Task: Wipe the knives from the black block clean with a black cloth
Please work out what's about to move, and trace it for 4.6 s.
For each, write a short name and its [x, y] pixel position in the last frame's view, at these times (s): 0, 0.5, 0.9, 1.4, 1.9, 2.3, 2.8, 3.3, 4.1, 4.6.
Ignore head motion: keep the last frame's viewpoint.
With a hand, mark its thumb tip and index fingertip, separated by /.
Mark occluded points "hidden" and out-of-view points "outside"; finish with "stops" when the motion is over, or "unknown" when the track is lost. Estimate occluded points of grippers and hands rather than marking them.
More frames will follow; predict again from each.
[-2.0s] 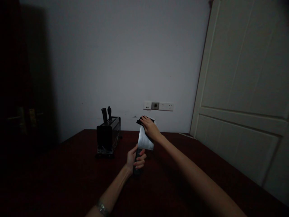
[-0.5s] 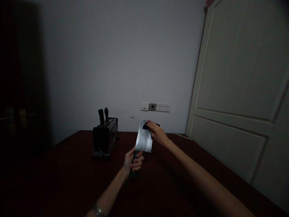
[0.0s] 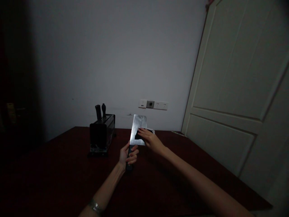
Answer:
black cloth with white underside: [143, 134] [142, 137] [140, 130] [137, 134] [139, 128] [135, 136] [136, 137] [139, 132] [142, 139] [143, 140]
right hand: [145, 139]/[137, 133] [143, 143]/[133, 138] [140, 136]/[132, 131] [138, 140]/[129, 135] [140, 130]/[134, 125] [134, 139]/[126, 134] [136, 141]/[128, 135] [139, 135]/[132, 130] [141, 144]/[132, 138] [145, 145]/[135, 140]

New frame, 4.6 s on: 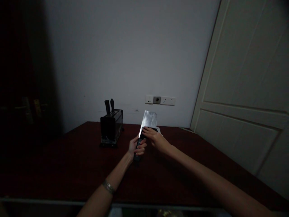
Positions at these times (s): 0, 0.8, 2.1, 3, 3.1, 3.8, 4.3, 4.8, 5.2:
black cloth with white underside: [149, 133] [149, 131] [150, 127] [150, 129] [154, 125] [159, 127] [160, 127] [162, 143] [163, 146]
left hand: [141, 135]/[140, 144] [141, 135]/[141, 144] [141, 135]/[141, 143] [140, 134]/[139, 142] [140, 134]/[139, 142] [141, 135]/[139, 143] [141, 134]/[139, 142] [141, 133]/[143, 142] [144, 135]/[147, 144]
right hand: [151, 137]/[141, 132] [147, 136]/[139, 133] [144, 133]/[141, 132] [146, 135]/[143, 135] [149, 133]/[146, 133] [155, 134]/[151, 135] [159, 130]/[156, 130] [163, 134]/[164, 136] [162, 137]/[163, 138]

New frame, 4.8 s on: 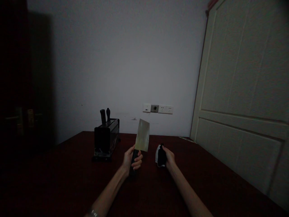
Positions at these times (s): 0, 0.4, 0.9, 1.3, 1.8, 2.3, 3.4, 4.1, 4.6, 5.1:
steel cleaver with black handle: [141, 143] [143, 144] [141, 141] [141, 142] [137, 140] [139, 140] [146, 140] [153, 139] [151, 141] [148, 142]
black cloth with white underside: [160, 156] [161, 159] [159, 162] [158, 165] [163, 166] [163, 166] [163, 166] [165, 166] [167, 166] [137, 155]
left hand: [136, 145]/[138, 155] [140, 147]/[143, 158] [141, 147]/[141, 156] [143, 149]/[141, 158] [140, 146]/[142, 154] [144, 149]/[146, 154] [145, 152]/[147, 153] [152, 153]/[152, 155] [150, 154]/[152, 153] [138, 145]/[138, 144]
right hand: [161, 146]/[162, 148] [160, 149]/[161, 150] [157, 150]/[157, 152] [155, 153]/[154, 154] [150, 147]/[145, 150] [145, 147]/[137, 157] [150, 146]/[145, 157] [160, 143]/[155, 158] [160, 145]/[155, 161] [155, 146]/[153, 162]

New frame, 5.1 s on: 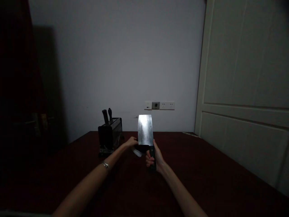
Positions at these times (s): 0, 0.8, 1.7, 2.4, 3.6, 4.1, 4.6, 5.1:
steel cleaver with black handle: [147, 137] [147, 141] [143, 142] [146, 141] [147, 142] [148, 142] [145, 143] [145, 144]
black cloth with white underside: [138, 150] [146, 131] [142, 123] [145, 126] [146, 125] [145, 126] [141, 124] [140, 128]
left hand: [139, 141]/[139, 140] [148, 139]/[149, 133] [145, 129]/[146, 119] [149, 134]/[149, 122] [150, 134]/[150, 122] [150, 133]/[149, 122] [147, 131]/[144, 121] [146, 133]/[143, 123]
right hand: [154, 141]/[151, 156] [153, 143]/[149, 158] [150, 145]/[147, 160] [152, 144]/[148, 159] [152, 145]/[149, 159] [152, 144]/[150, 159] [151, 145]/[148, 160] [150, 146]/[148, 161]

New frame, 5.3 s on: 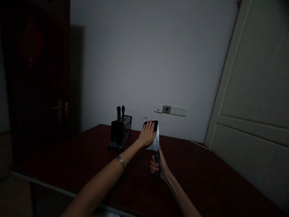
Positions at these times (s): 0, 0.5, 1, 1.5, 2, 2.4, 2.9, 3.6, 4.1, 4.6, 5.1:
black cloth with white underside: [151, 127] [153, 129] [154, 130] [155, 134] [154, 132] [154, 127] [154, 128] [157, 137] [157, 139] stops

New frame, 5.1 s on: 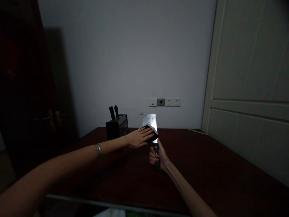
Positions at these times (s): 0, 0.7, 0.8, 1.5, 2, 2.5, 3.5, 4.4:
black cloth with white underside: [150, 134] [148, 133] [147, 128] [147, 118] [151, 127] [148, 129] [154, 133] [152, 133]
left hand: [148, 146]/[155, 137] [147, 142]/[154, 135] [147, 137]/[153, 129] [149, 126]/[152, 117] [150, 136]/[155, 126] [146, 138]/[154, 135] [157, 142]/[162, 131] [154, 142]/[160, 131]
right hand: [158, 140]/[156, 153] [157, 140]/[155, 154] [157, 140]/[155, 154] [155, 141]/[153, 156] [157, 140]/[155, 154] [157, 140]/[155, 154] [151, 151]/[155, 154] [151, 150]/[156, 154]

